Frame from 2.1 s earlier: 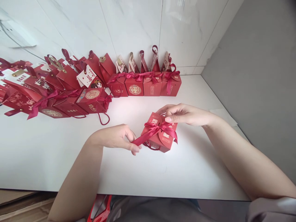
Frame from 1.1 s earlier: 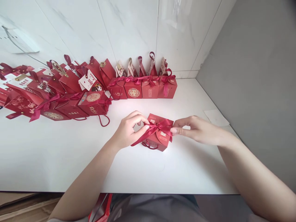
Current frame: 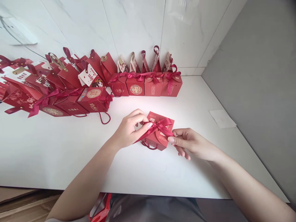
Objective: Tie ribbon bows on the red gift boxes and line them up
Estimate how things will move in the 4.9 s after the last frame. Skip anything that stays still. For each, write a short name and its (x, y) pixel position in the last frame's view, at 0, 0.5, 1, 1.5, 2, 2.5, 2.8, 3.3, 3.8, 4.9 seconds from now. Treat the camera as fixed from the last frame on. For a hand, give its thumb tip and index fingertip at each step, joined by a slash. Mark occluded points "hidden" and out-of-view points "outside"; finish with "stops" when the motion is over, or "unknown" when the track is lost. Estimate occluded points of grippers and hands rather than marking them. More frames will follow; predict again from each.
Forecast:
red gift box with satin bow and cord handles: (158, 131) (158, 133) (158, 134) (157, 135) (156, 135) (143, 126) (138, 128) (140, 126) (139, 124) (141, 124)
left hand: (150, 124)/(147, 127) (149, 124)/(143, 129) (151, 120)/(142, 127) (152, 119)/(143, 128) (150, 118)/(142, 127) (132, 107)/(134, 116) (126, 104)/(130, 116) (135, 118)/(134, 121) (134, 116)/(132, 126) (126, 132)/(121, 145)
right hand: (168, 141)/(174, 148) (173, 138)/(179, 150) (174, 144)/(189, 153) (170, 141)/(180, 150) (175, 153)/(179, 156) (176, 125)/(177, 133) (173, 125)/(174, 132) (154, 112)/(152, 118) (147, 114)/(150, 125) (150, 114)/(153, 127)

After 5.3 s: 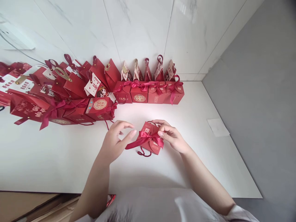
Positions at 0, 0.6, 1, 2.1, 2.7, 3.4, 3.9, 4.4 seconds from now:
left hand: (136, 132)/(134, 129) (152, 136)/(151, 136) (145, 133)/(144, 129) (146, 130)/(146, 136) stops
right hand: (158, 132)/(161, 139) (158, 127)/(162, 137) (162, 126)/(162, 137) (160, 136)/(162, 139) (159, 134)/(161, 140) (159, 135)/(158, 139) (159, 135)/(158, 138) (159, 137)/(157, 135)

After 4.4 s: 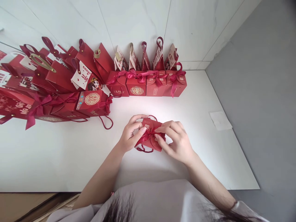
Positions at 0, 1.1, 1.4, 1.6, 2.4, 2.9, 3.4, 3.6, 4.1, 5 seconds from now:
left hand: (145, 128)/(146, 134) (145, 127)/(147, 134) (145, 127)/(146, 135) (145, 128)/(146, 134) (146, 128)/(147, 135) (147, 129)/(144, 136) (146, 128)/(141, 133) (149, 131)/(143, 133) (136, 131)/(134, 134) (139, 137)/(134, 132)
right hand: (159, 135)/(156, 133) (157, 138)/(158, 136) (158, 134)/(156, 133) (160, 133)/(158, 135) (164, 132)/(165, 134) (164, 138)/(166, 137) (166, 140)/(170, 140) (167, 140)/(172, 140) (166, 128)/(163, 129) (161, 131)/(161, 139)

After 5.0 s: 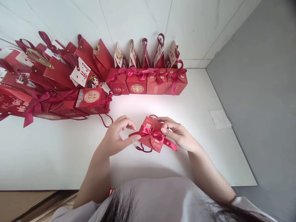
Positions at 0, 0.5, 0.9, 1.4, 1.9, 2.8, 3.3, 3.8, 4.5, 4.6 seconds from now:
red gift box with satin bow and cord handles: (151, 134) (151, 134) (154, 136) (153, 127) (153, 132) stops
left hand: (139, 135)/(135, 130) (139, 134)/(130, 141) (139, 142)/(132, 151) (143, 137)/(142, 145) (143, 154)/(138, 152) (149, 128)/(148, 132) (149, 125)/(149, 132) (147, 126)/(144, 135) (145, 126)/(141, 135) (145, 126)/(141, 135)
right hand: (162, 129)/(162, 137) (162, 129)/(164, 138) (163, 128)/(166, 138) (162, 126)/(164, 134) (164, 124)/(161, 133) (163, 125)/(162, 135) (163, 125)/(166, 135) (164, 125)/(167, 135) (166, 123)/(169, 133) (166, 123)/(169, 133)

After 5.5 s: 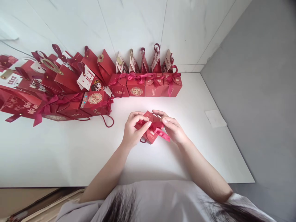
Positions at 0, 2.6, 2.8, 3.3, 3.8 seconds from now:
left hand: (148, 122)/(147, 120) (143, 125)/(145, 125) (140, 120)/(141, 127) (141, 118)/(145, 123) (140, 118)/(140, 126)
right hand: (163, 118)/(161, 129) (165, 124)/(162, 121) (149, 126)/(148, 123) (149, 125)/(148, 125) (164, 117)/(159, 119)

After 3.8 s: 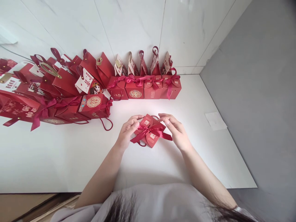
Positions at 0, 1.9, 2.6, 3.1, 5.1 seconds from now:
red gift box with satin bow and cord handles: (150, 131) (149, 133) (148, 133) (145, 123) (142, 114)
left hand: (140, 122)/(140, 130) (135, 133)/(130, 141) (128, 146)/(132, 128) (145, 133)/(135, 110) unknown
right hand: (164, 121)/(158, 123) (165, 120)/(160, 122) (171, 133)/(168, 131) (162, 125)/(158, 117) (146, 126)/(154, 102)

